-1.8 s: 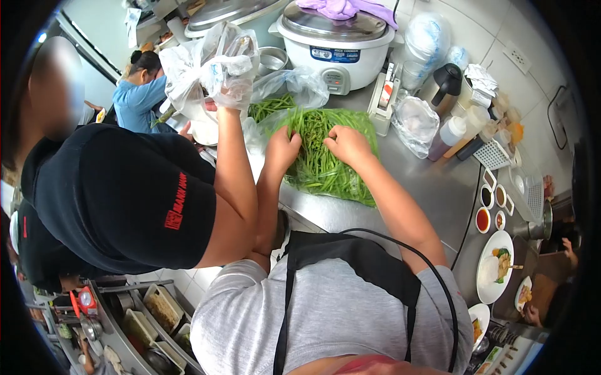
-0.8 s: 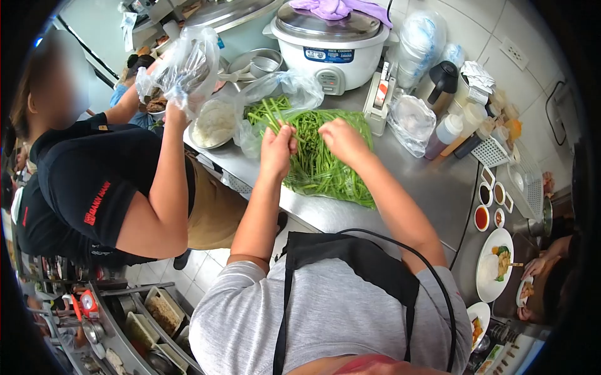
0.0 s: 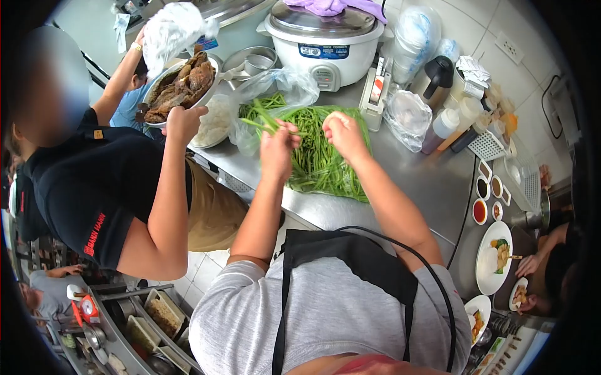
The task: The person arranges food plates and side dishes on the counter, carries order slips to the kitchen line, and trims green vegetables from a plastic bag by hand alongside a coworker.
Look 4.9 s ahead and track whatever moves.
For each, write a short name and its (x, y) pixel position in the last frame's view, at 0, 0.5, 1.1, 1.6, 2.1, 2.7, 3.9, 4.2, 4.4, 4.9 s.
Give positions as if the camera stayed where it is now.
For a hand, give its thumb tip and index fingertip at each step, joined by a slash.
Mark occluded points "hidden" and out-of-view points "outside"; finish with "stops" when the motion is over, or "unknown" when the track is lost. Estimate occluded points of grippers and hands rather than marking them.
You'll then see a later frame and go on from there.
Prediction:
bunch of green vegetable stems: (268, 123) (280, 122) (287, 115) (299, 120) (291, 120) (301, 116) (283, 109) (271, 81) (270, 101) (270, 101)
left hand: (283, 127)/(282, 123) (288, 128)/(282, 130) (292, 122)/(286, 121) (300, 133)/(294, 130) (296, 129)/(295, 124) (306, 124)/(304, 119) (299, 112)/(302, 110) (269, 86)/(264, 78) (264, 89)/(255, 83) (221, 132)/(222, 135)
right hand: (327, 122)/(323, 131) (327, 143)/(332, 145) (328, 144)/(331, 145) (318, 127)/(313, 112) (330, 127)/(328, 125) (332, 129)/(333, 131) (352, 103)/(347, 108) (322, 132)/(320, 132) (321, 140)/(318, 135) (379, 155)/(377, 149)

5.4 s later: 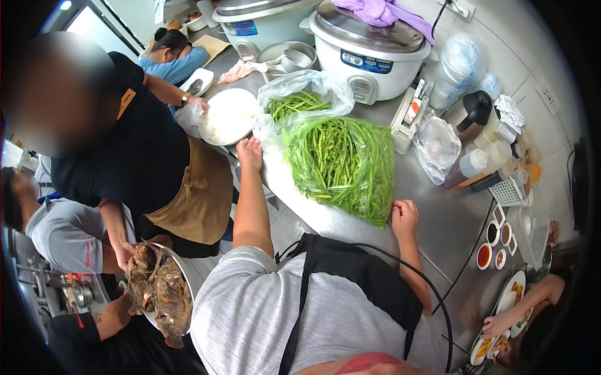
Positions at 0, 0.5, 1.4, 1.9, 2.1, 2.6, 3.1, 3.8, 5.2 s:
left hand: (244, 139)/(246, 136) (252, 135)/(242, 134) (251, 134)/(234, 135) (293, 42)/(266, 31) (371, 6)/outside (386, 7)/outside (397, 12)/outside (352, 149)/(351, 129) (371, 152)/(367, 149)
right hand: (397, 208)/(397, 205) (397, 208)/(396, 204) (396, 208)/(396, 205) (396, 208)/(396, 206) (399, 207)/(398, 205) (399, 206)/(399, 204) (398, 207)/(398, 205) (402, 210)/(401, 208) (415, 200)/(417, 189)

